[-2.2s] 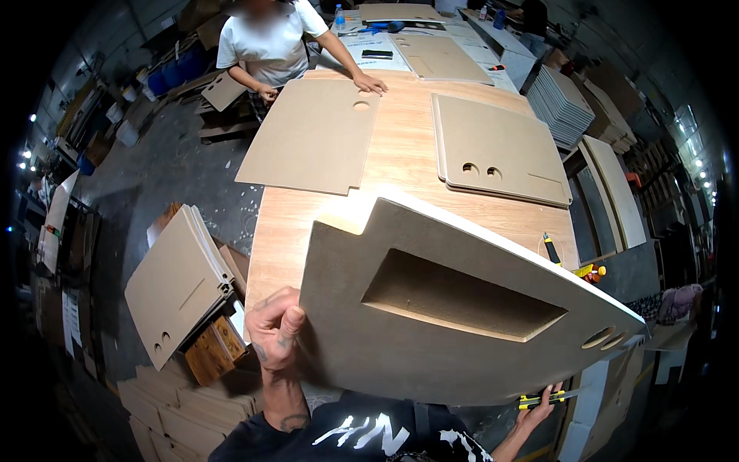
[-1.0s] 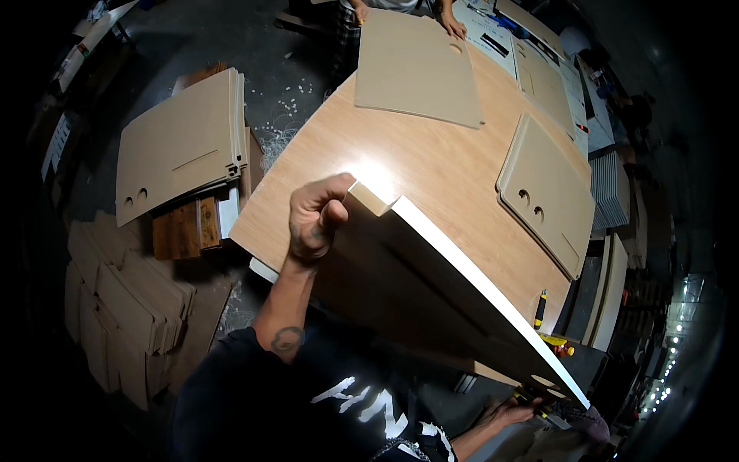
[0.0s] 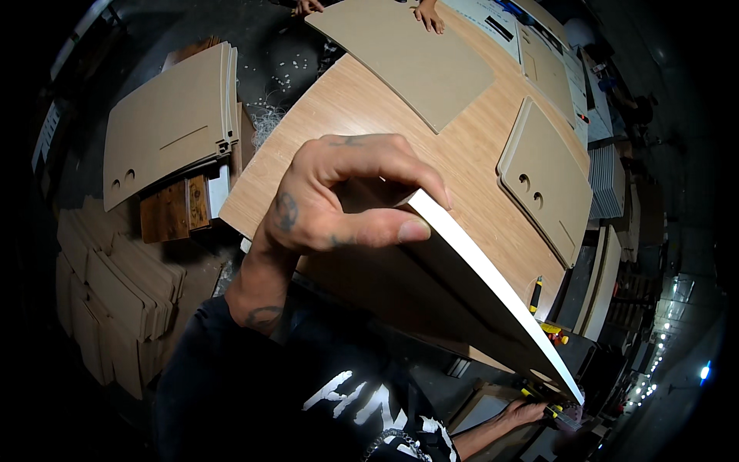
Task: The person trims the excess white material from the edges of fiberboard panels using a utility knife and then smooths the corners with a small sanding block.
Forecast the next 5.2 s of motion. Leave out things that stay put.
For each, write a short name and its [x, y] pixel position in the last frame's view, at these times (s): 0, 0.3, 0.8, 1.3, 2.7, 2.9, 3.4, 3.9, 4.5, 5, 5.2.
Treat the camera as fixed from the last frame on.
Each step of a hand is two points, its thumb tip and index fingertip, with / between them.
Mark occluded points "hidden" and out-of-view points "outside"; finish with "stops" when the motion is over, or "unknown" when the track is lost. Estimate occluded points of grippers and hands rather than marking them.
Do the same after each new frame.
fiberboard panel with two round holes and white edging: [439, 295] [438, 294] [462, 265] [462, 258] [459, 254] [448, 265] [468, 288] [479, 297] [457, 316] [431, 337] [456, 345]
yellow and black utility knife: [545, 404] [544, 404] [558, 395] [559, 388] [558, 391] [549, 392] [545, 398] [549, 421] [548, 425] [550, 432] [555, 449]
left hand: [416, 242]/[433, 201] [420, 246]/[434, 200] [457, 181]/[479, 132] [457, 181]/[453, 70] [453, 178]/[474, 129] [406, 199]/[422, 112] [368, 251]/[366, 229] [375, 415]/[357, 352] [326, 418]/[320, 370] [176, 268]/[194, 236] [154, 206]/[177, 175]
right hand: [553, 396]/[554, 389] [554, 394]/[555, 386] [569, 384]/[570, 375] [573, 378]/[575, 371] [569, 380]/[574, 373] [561, 388]/[568, 376] [557, 392]/[558, 384] [558, 415]/[562, 406] [554, 421]/[561, 411] [559, 426]/[565, 417] [562, 443]/[569, 433]

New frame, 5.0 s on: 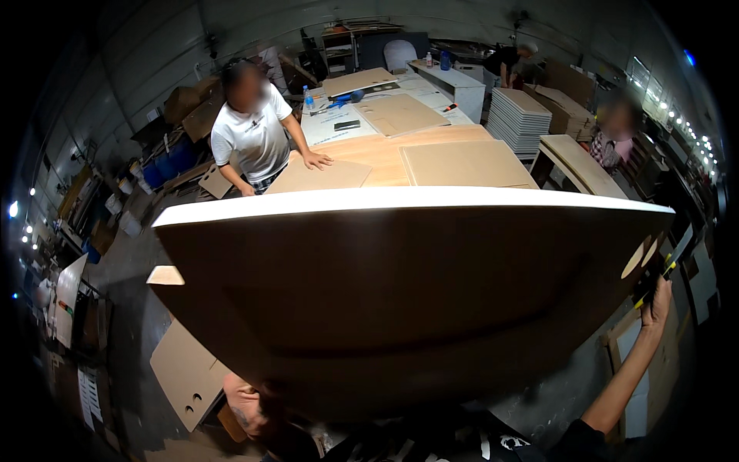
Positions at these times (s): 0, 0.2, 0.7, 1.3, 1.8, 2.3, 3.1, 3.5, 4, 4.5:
fiberboard panel with two round holes and white edging: [421, 323] [421, 306] [502, 281] [531, 285] [518, 294] [505, 308] [520, 308] [524, 308] [466, 329] [433, 353]
yellow and black utility knife: [658, 278] [673, 277] [714, 266] hidden hidden [678, 250] [690, 238] [693, 239] [552, 225] [496, 269]
left hand: [243, 378]/[249, 362] [219, 365]/[225, 346] [180, 329]/[183, 316] [201, 353]/[205, 335] [230, 359]/[237, 340] [298, 333]/[309, 323] [305, 330]/[321, 324] [306, 336]/[320, 327] [308, 327]/[321, 332] [300, 352]/[302, 365]
right hand: [657, 265]/[653, 255] [670, 266]/[667, 255] [699, 252]/[701, 217] [689, 260]/[698, 215] [688, 266]/[692, 211] [644, 251]/[647, 211] [663, 239]/[662, 204] [667, 238]/[665, 200] [540, 235]/[542, 231] [489, 275]/[493, 275]

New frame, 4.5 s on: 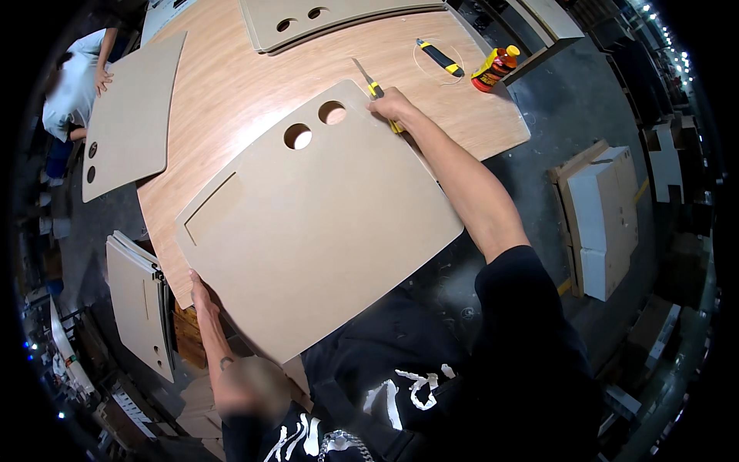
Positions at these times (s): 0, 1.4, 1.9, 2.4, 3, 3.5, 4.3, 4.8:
fiberboard panel with two round holes and white edging: [318, 219] [314, 214] [309, 210] [334, 198] [304, 205] [343, 211] [348, 187] [346, 192]
yellow and black utility knife: [381, 99] [388, 103] [431, 236] [406, 270] [425, 228] [398, 312] [394, 319] [441, 281]
left hand: [192, 268]/[205, 274] [206, 257]/[223, 261] [207, 245]/[221, 249] [233, 235]/[247, 239] [276, 301]/[290, 295] [374, 313]/[386, 314] [338, 186]/[339, 169] [325, 178]/[325, 151]
right hand: [370, 108]/[379, 106] [387, 113]/[389, 111] [426, 230]/[431, 223] [397, 259]/[406, 252] [414, 216]/[415, 205] [399, 305]/[410, 293] [419, 316]/[414, 302] [459, 270]/[467, 260]

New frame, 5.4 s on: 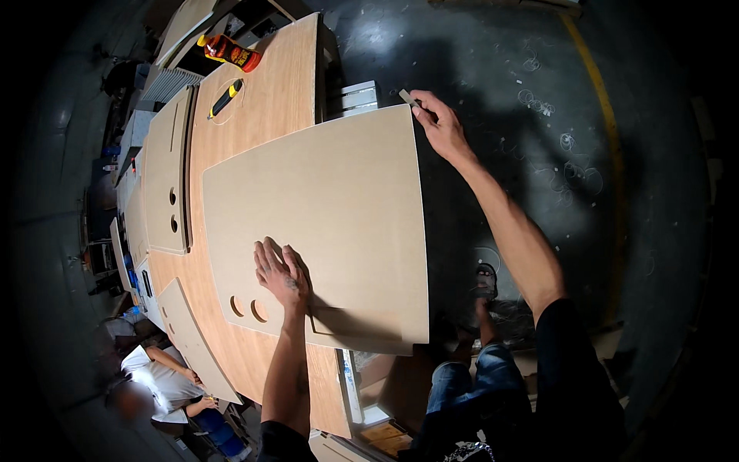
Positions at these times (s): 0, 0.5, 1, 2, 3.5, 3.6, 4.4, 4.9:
yellow and black utility knife: [418, 107] [419, 105] [421, 104] [434, 254] [450, 103] [450, 105] [472, 338] [466, 243]
right hand: [414, 110]/[411, 95] [416, 108]/[413, 92] [421, 108]/[415, 94] [436, 257]/[427, 248] [420, 98]/[403, 90] [422, 99]/[403, 92] [442, 357]/[425, 356] [442, 241]/[424, 231]

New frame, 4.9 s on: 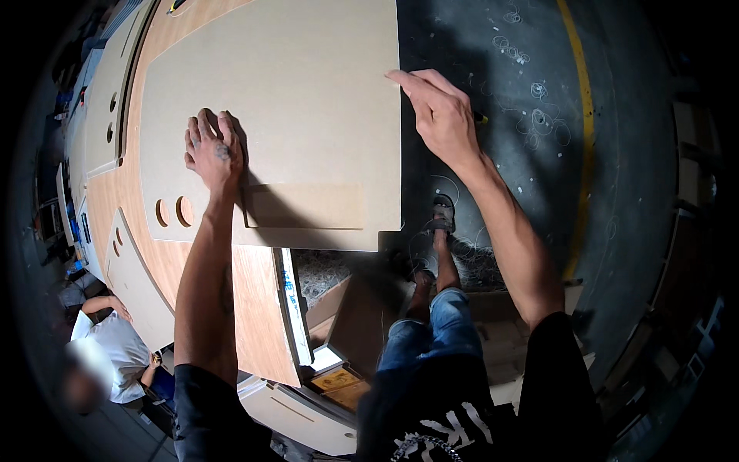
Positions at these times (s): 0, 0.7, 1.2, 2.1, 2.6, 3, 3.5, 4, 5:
fiberboard panel with two round holes and white edging: [271, 121] [271, 121] [271, 121] [271, 121] [271, 121] [260, 120] [274, 128] [291, 131] [291, 144]
yellow and black utility knife: [445, 102] [418, 242] [487, 331] [591, 205] [533, 88] [429, 12] [486, 48] [481, 268] [426, 40]
left hand: [226, 121]/[202, 113] [223, 119]/[207, 125] [359, 179]/[341, 133] [379, 66]/[374, 23] [397, 56]/[388, 15] [400, 179]/[360, 196] [375, 259]/[382, 252] [230, 251]/[235, 255] [242, 183]/[216, 181]
right hand: [415, 100]/[395, 83] [430, 214]/[430, 199] [495, 292]/[487, 287] [586, 164]/[580, 169] [507, 53]/[506, 59] [389, 1]/[393, 5] [446, 21]/[446, 26] [464, 231]/[460, 234] [410, 34]/[400, 21]

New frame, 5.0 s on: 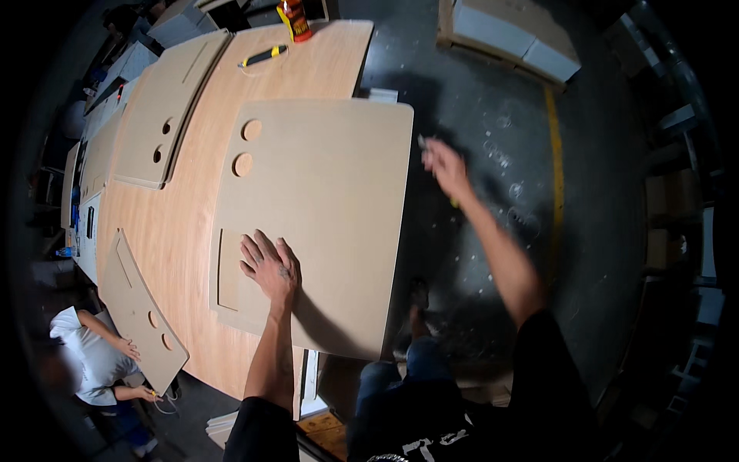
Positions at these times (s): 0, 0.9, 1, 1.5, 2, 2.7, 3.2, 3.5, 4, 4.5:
yellow and black utility knife: [436, 167] [433, 133] [433, 142] [424, 204] [413, 290] [419, 224] [410, 118] [409, 118] [407, 153] [399, 241]
right hand: [427, 160]/[422, 147] [419, 125]/[404, 117] [419, 133]/[405, 124] [412, 193]/[399, 184] [400, 287]/[388, 277] [419, 210]/[420, 196] [406, 115]/[406, 104] [406, 116]/[405, 104] [405, 152]/[403, 142] [399, 242]/[394, 233]

